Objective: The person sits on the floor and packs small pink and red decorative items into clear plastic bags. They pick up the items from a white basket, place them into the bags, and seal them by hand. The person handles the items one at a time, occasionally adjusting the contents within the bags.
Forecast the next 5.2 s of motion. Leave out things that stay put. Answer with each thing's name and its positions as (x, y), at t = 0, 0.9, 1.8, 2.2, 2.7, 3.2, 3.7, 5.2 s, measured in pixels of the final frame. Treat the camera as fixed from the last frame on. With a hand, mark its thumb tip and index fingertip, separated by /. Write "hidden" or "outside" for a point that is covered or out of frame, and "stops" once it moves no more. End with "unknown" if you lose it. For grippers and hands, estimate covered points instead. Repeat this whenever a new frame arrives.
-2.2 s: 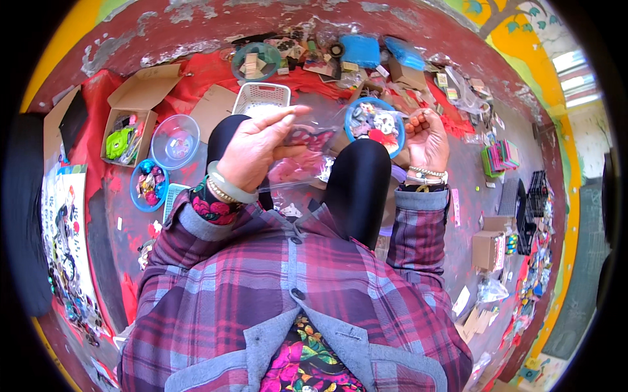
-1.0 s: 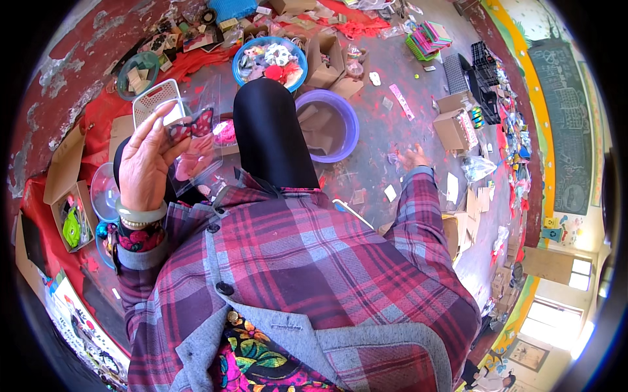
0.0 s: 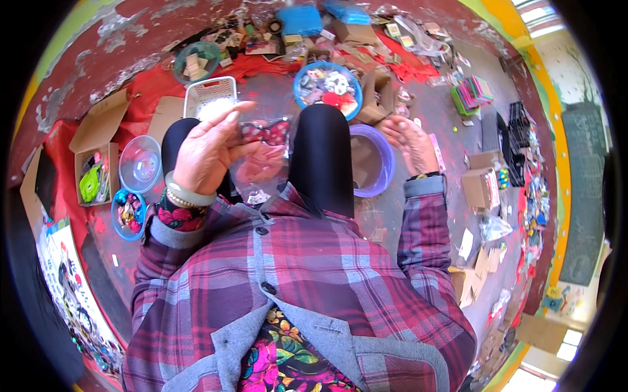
clear bag with pink and red polka-dot bows: (263, 149) (265, 161) (260, 158) (261, 159) (251, 152) (251, 157) (257, 159) (272, 128)
left hand: (229, 117)/(249, 104) (223, 121)/(241, 106) (229, 120)/(238, 110) (231, 122)/(239, 111) (235, 127)/(240, 111) (242, 131)/(248, 123) (224, 118)/(237, 121) (199, 102)/(207, 102)
right hand: (403, 125)/(395, 119) (303, 114)/(290, 108) (298, 118)/(287, 124) (298, 118)/(286, 124) (277, 119)/(270, 103) (265, 129)/(266, 125) (285, 117)/(284, 117) (291, 123)/(290, 125)

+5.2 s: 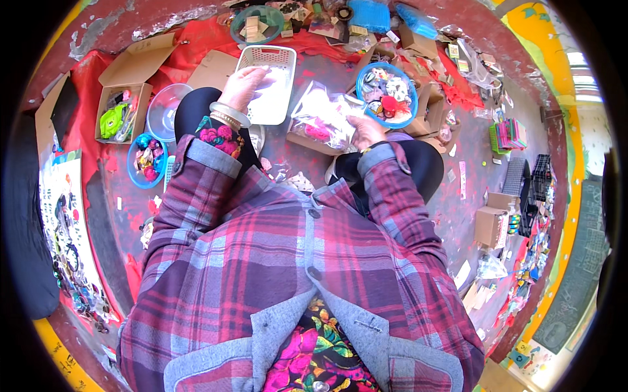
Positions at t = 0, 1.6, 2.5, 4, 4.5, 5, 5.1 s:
clear bag with pink and red polka-dot bows: (325, 115) (311, 128) (310, 131) (316, 126) stops
left hand: (266, 68)/(272, 70) (287, 84)/(294, 88) (287, 87)/(294, 90) (266, 110)/(261, 112) (249, 92)/(243, 92) (247, 104)/(241, 104) (246, 106)/(240, 106)
right hand: (346, 115)/(344, 117) (310, 143)/(302, 130) (309, 145)/(302, 134) (302, 161)/(303, 160) (309, 155)/(309, 151) (311, 157)/(306, 146) (306, 152)/(306, 147)

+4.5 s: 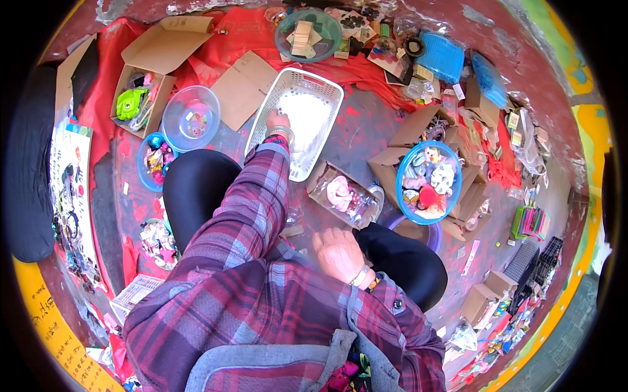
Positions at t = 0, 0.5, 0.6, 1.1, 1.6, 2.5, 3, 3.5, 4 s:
empty clear plastic bag: hidden hidden hidden hidden hidden (334, 93) (363, 209) (381, 188) (366, 206)
left hand: (282, 115)/(276, 110) (276, 130)/(270, 128) (274, 132)/(268, 130) (277, 135)/(272, 133) (303, 137)/(287, 126) (314, 100)/(317, 98) (317, 220)/(321, 212) (307, 216)/(316, 212) (286, 217)/(294, 216)
right hand: (320, 247)/(322, 240) (321, 249)/(321, 233) (318, 245)/(320, 237) (317, 247)/(319, 237) (316, 247)/(318, 240) (364, 196)/(379, 170) (417, 187)/(405, 177) (442, 189)/(431, 176) (449, 190)/(448, 179)

